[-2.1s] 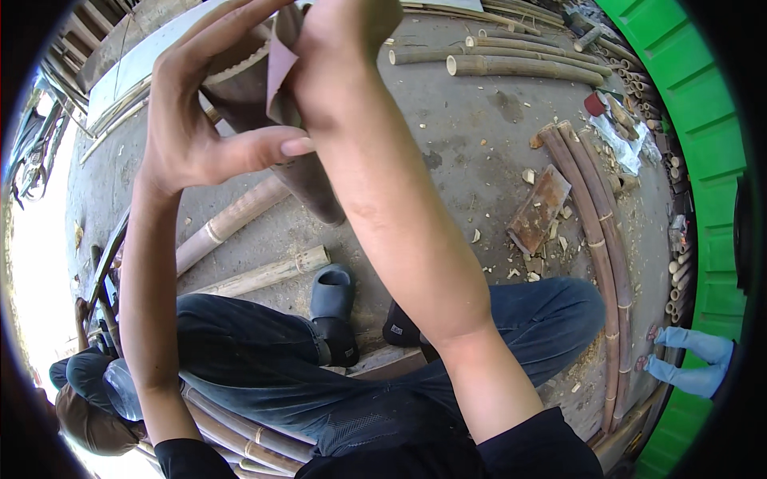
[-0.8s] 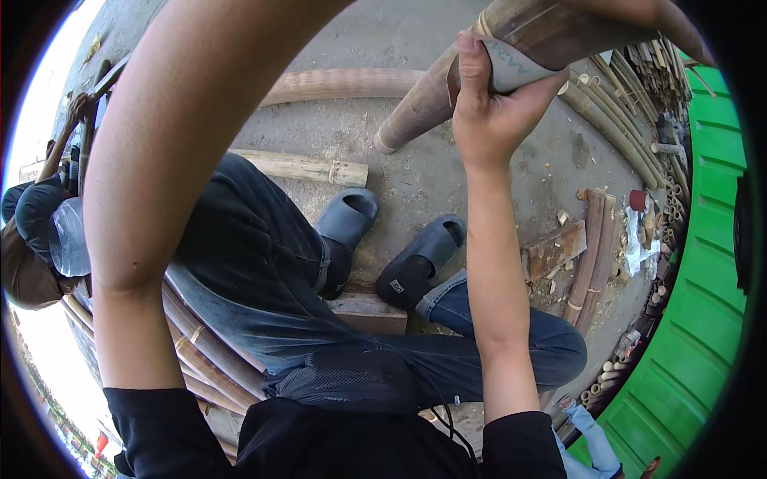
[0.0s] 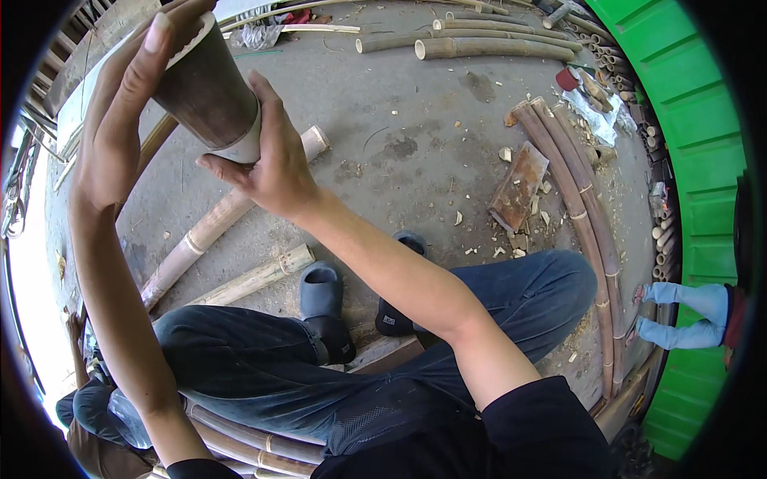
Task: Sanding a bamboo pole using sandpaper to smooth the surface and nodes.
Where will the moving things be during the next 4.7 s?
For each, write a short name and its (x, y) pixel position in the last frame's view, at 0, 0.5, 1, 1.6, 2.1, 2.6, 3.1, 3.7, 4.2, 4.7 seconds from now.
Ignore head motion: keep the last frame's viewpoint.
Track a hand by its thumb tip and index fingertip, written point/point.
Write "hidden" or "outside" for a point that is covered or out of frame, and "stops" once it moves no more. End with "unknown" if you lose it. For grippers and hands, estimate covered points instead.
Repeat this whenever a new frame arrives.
dark brown bamboo pole: (213, 102) (206, 95) (217, 117) (223, 177) (198, 132) (142, 144) (257, 199) (203, 93) (195, 107) (183, 89)
sandpaper sheet: (242, 146) (244, 150) (254, 166) (257, 227) (209, 189) (157, 160) (156, 102) (232, 136) (211, 133) (200, 155)
left hand: (138, 46)/(170, 18) (143, 30)/(174, 3) (190, 39)/(176, 10) (162, 102)/(179, 71) outside/(212, 13) unknown
right hand: (204, 163)/(253, 79) (188, 156)/(237, 73) (222, 174)/(260, 109) (233, 213)/(266, 145) (197, 134)/(239, 79) (175, 105)/(223, 31) (154, 63)/(196, 8) (198, 138)/(255, 59) (222, 148)/(237, 79) (233, 172)/(235, 99)

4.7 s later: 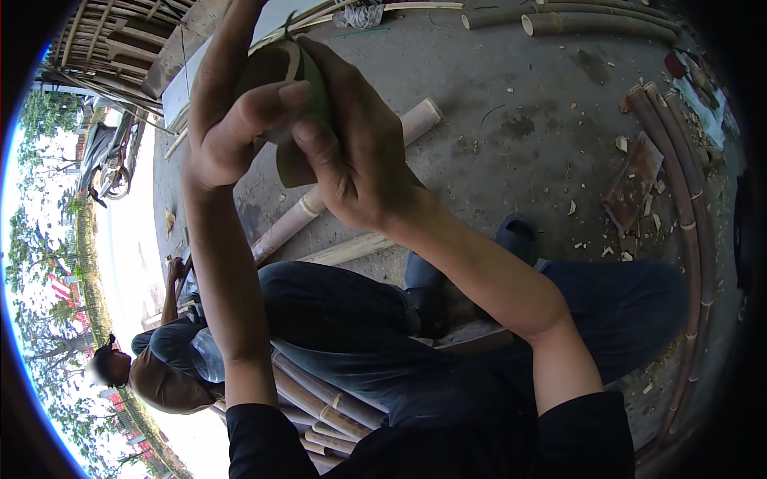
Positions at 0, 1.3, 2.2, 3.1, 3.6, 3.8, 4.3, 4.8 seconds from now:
dark brown bamboo pole: (276, 72) (276, 97) (271, 101) (287, 149) (294, 124) (289, 123) (429, 147) (515, 113)
sandpaper sheet: (302, 126) (300, 120) (308, 126) (327, 159) (334, 113) (319, 134) (513, 132) (607, 70)
left hand: (319, 100)/outside (266, 36)/outside (188, 37)/outside (275, 85)/(245, 36) (298, 50)/outside (337, 86)/outside (552, 33)/outside outside
right hand: (332, 140)/(332, 76) (329, 111)/(321, 64) (294, 123)/(286, 63) (324, 165)/(322, 116) (337, 121)/(346, 80) (331, 97)/(321, 83) (500, 16)/(456, 14) outside

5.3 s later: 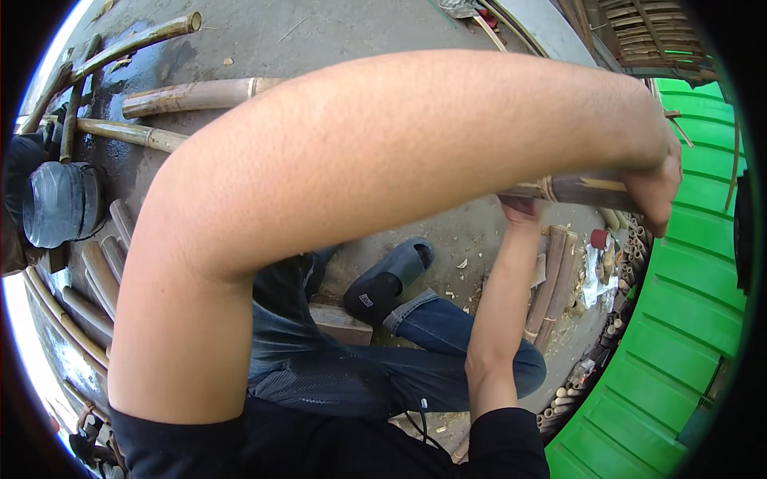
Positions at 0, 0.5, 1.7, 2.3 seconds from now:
dark brown bamboo pole: (545, 189) (540, 177) (504, 123) (480, 134)
sandpaper sheet: (519, 206) (548, 201) (542, 151) (577, 108)
left hand: (675, 182)/(679, 146) (661, 136)/(656, 102) (644, 92)/(637, 70) (624, 66)/(616, 50)
right hand: (547, 169)/(522, 147) (584, 148)/(554, 120) (566, 132)/(537, 99) (566, 135)/(568, 99)

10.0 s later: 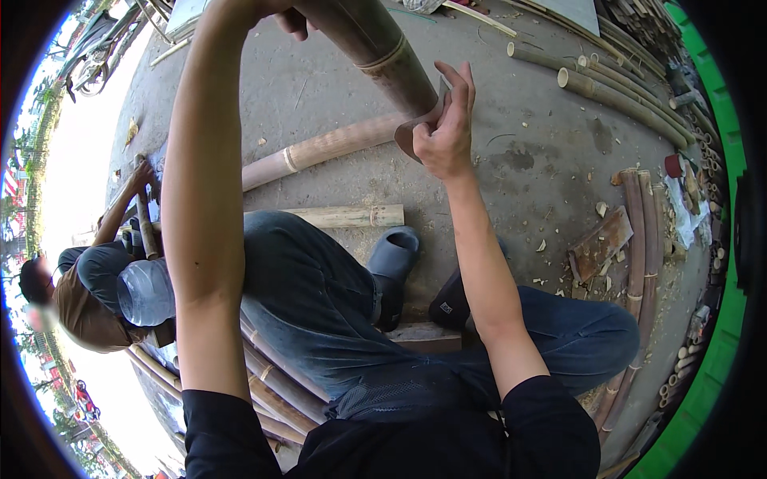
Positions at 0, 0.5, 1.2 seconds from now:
dark brown bamboo pole: (389, 62) (361, 30) (394, 75)
sandpaper sheet: (417, 129) (381, 66) (459, 157)
right hand: (427, 121)/(442, 76) (356, 69)/(401, 17) (435, 165)/(468, 133)

